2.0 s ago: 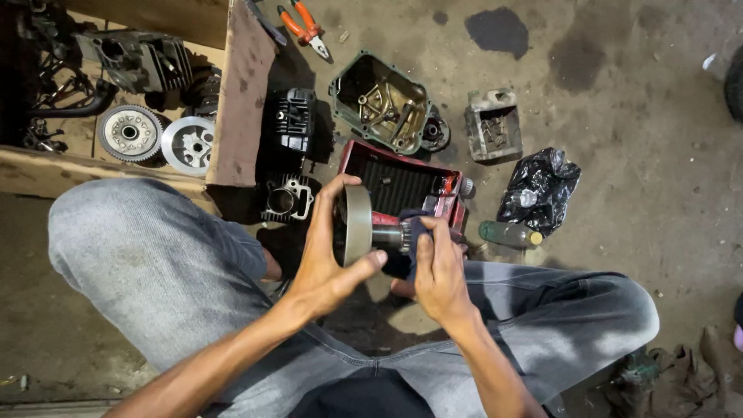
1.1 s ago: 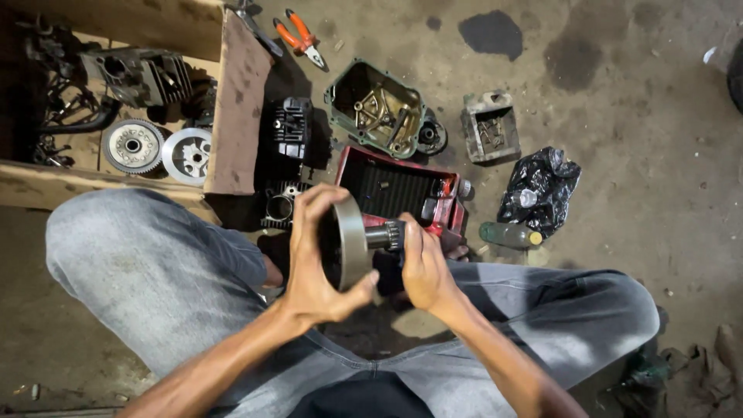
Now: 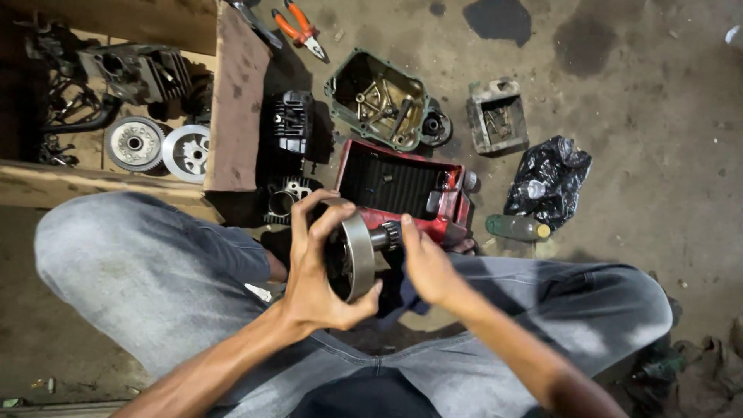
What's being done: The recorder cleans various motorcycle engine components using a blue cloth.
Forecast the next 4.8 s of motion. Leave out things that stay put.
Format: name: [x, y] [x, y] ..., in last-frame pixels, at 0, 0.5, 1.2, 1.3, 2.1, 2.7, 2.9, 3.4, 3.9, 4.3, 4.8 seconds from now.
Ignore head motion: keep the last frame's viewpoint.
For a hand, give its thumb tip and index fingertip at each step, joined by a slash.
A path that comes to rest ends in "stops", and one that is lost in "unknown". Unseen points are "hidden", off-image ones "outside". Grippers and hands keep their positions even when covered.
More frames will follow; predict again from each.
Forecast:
metal clutch drum with geared shaft: [356, 253] [326, 222] [336, 236] [336, 234] [338, 248] [343, 238] [350, 256] [351, 258] [362, 253] [339, 235] [336, 231]
dark blue cloth: [398, 284] [420, 269] [427, 257] [424, 252] [395, 243] [406, 243] [397, 255] [407, 249] [399, 257] [386, 240] [427, 234]
left hand: [382, 286]/[353, 204] [303, 204]/[342, 181] [323, 214]/[350, 215] [321, 212]/[352, 217] [338, 217]/[359, 237] [369, 266]/[352, 192] [354, 223]/[373, 246] [382, 294]/[347, 205] [391, 288]/[362, 200] [369, 263]/[335, 180] [314, 207]/[352, 198]
right hand: [396, 210]/[393, 232] [427, 235]/[404, 214] [460, 217]/[453, 226] [464, 218]/[446, 221] [399, 261]/[407, 230] [428, 241]/[427, 219] [420, 252]/[404, 230] [397, 253]/[428, 227] [412, 211]/[400, 214] [410, 211]/[394, 234] [471, 222]/[446, 202]

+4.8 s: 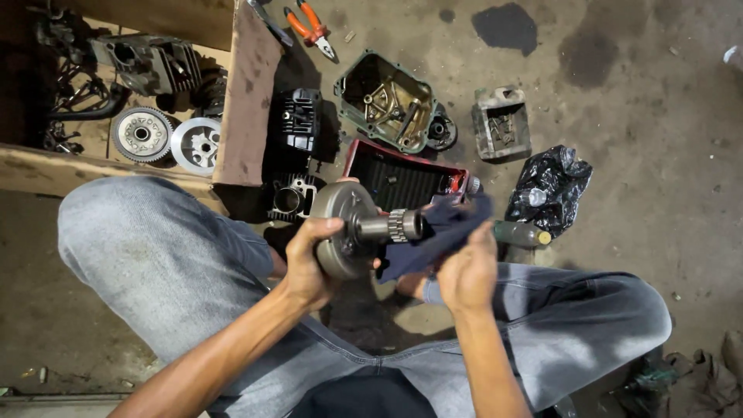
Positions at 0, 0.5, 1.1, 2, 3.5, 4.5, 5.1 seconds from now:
metal clutch drum with geared shaft: [351, 230] [349, 230] [344, 219] [364, 239] [359, 235] [358, 236] [360, 229]
dark blue cloth: [439, 236] [404, 214] [424, 244] [420, 220] [406, 206] [409, 216] [417, 211]
left hand: [331, 206]/[366, 198] [333, 204]/[370, 193] [326, 216]/[351, 192] [338, 202]/[381, 216] [343, 212]/[378, 214] [355, 212]/[381, 223] [366, 232]/[372, 207]
right hand: [483, 225]/[458, 205] [398, 226]/[388, 196] [448, 241]/[454, 212] [419, 236]/[432, 193] [396, 220]/[408, 193] [427, 218]/[414, 188] [432, 213]/[422, 185]

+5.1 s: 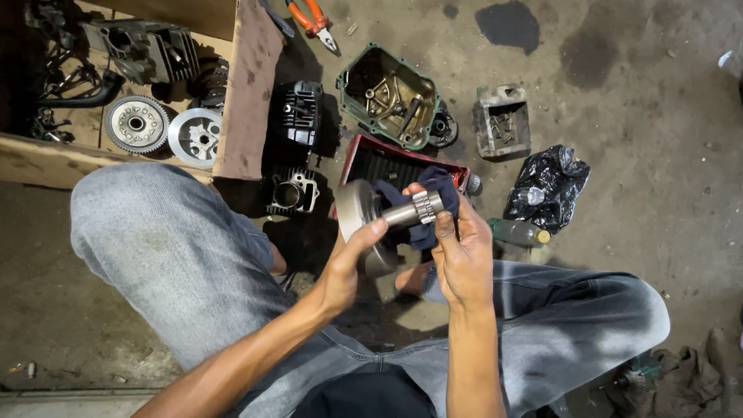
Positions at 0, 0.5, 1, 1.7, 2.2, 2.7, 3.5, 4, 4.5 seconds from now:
metal clutch drum with geared shaft: [369, 226] [374, 235] [376, 232] [384, 244] [376, 235] [366, 222] [348, 211] stops
dark blue cloth: [427, 209] [432, 222] [444, 208] [440, 231] [438, 214] [403, 263] [377, 259] [370, 252] [366, 255]
left hand: [377, 229]/[380, 204] [363, 201]/[394, 212] [377, 222]/[402, 212] [364, 215]/[402, 216] [341, 217]/[396, 195] [344, 214]/[366, 189] [299, 187]/[339, 173] [292, 186]/[334, 169] [303, 187]/[341, 170]
right hand: [443, 212]/[432, 184] [434, 241]/[438, 194] [445, 228]/[451, 192] [477, 219]/[429, 197] [447, 250]/[454, 228] [402, 283]/[406, 258] [398, 284]/[391, 263] [390, 273]/[384, 248] [375, 279]/[373, 251]

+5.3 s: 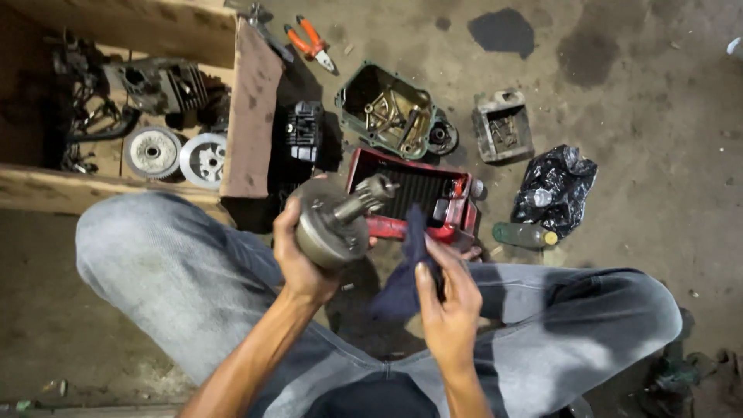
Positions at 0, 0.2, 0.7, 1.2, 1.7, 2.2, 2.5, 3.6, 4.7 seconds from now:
metal clutch drum with geared shaft: [333, 221] [341, 226] [335, 225] [346, 231] [335, 228] [336, 226] [337, 232] [357, 234] [360, 236]
dark blue cloth: [406, 276] [367, 255] [341, 234] [347, 243] [343, 251] [347, 261] [357, 267] [363, 279] [362, 307]
left hand: [292, 206]/[320, 175] [313, 216]/[333, 182] [308, 227]/[326, 180] [316, 234]/[340, 180] [314, 240]/[317, 179] [305, 230]/[321, 175] [301, 223]/[335, 181] [313, 216]/[379, 190] [316, 230]/[377, 179]
right hand: [418, 271]/[424, 242] [371, 273]/[367, 247] [354, 279]/[343, 249] [353, 275]/[338, 247] [355, 283]/[341, 249] [352, 291]/[345, 256] [374, 297]/[361, 268] [383, 288]/[366, 276] [375, 312]/[365, 305]

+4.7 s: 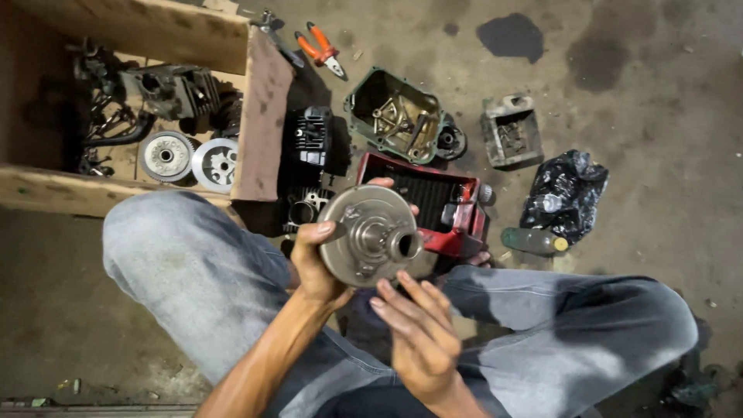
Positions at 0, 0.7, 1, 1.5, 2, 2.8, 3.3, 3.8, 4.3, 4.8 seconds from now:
metal clutch drum with geared shaft: [369, 236] [361, 230] [357, 235] [361, 243] [373, 270] [389, 274] [379, 256] [42, 112] [148, 106] [149, 118]
dark blue cloth: [369, 307] [373, 262] [417, 285] [403, 297] [376, 263] [445, 260] [451, 284] [494, 285] [505, 272] [493, 266]
left hand: [326, 228]/[386, 181] [326, 227]/[374, 180] [313, 221]/[376, 185] [327, 241]/[383, 183] [341, 265]/[410, 215] [368, 277]/[422, 219] [351, 241]/[400, 208] [72, 145]/[73, 84] [176, 111]/[130, 105] [191, 136]/[126, 118]
right hand: [382, 312]/[373, 305] [374, 273]/[370, 258] [426, 266]/[432, 252] [420, 276]/[427, 262] [387, 273]/[374, 256] [452, 256]/[447, 241] [473, 247]/[469, 217] [505, 253]/[506, 235] [529, 257]/[521, 243] [510, 247]/[508, 234]

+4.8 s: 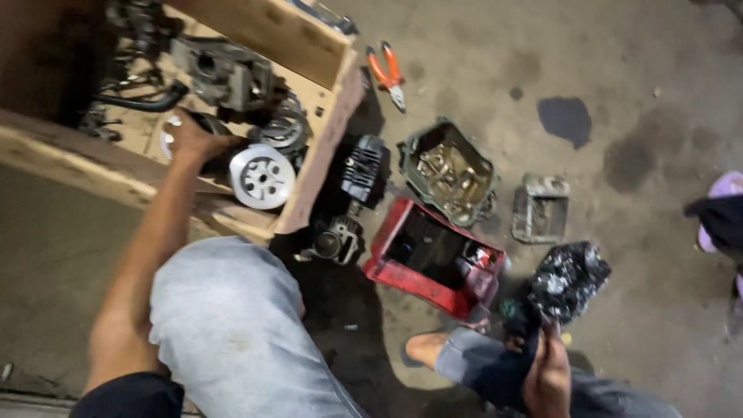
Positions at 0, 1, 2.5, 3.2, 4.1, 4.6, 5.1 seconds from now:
metal clutch drum with geared shaft: [195, 137] [294, 220] stops
dark blue cloth: [517, 360] [505, 370] [505, 382] [574, 371] [520, 331] [513, 344] [597, 342]
round metal clutch plate: [506, 243] [506, 243] [456, 172] [485, 274] [477, 347] [488, 342] [501, 337]
left hand: [232, 148]/[171, 117] [153, 245]/[135, 212] [459, 204]/[473, 154] [474, 249]/[518, 245] [494, 306]/[536, 315] [505, 315]/[546, 325] [494, 299]/[555, 313]
right hand: [541, 345]/[541, 329] [513, 363]/[509, 346] [561, 414]/[550, 396] [621, 392]/[616, 363] [499, 387]/[508, 339] [499, 386]/[508, 344] [594, 383]/[612, 357]

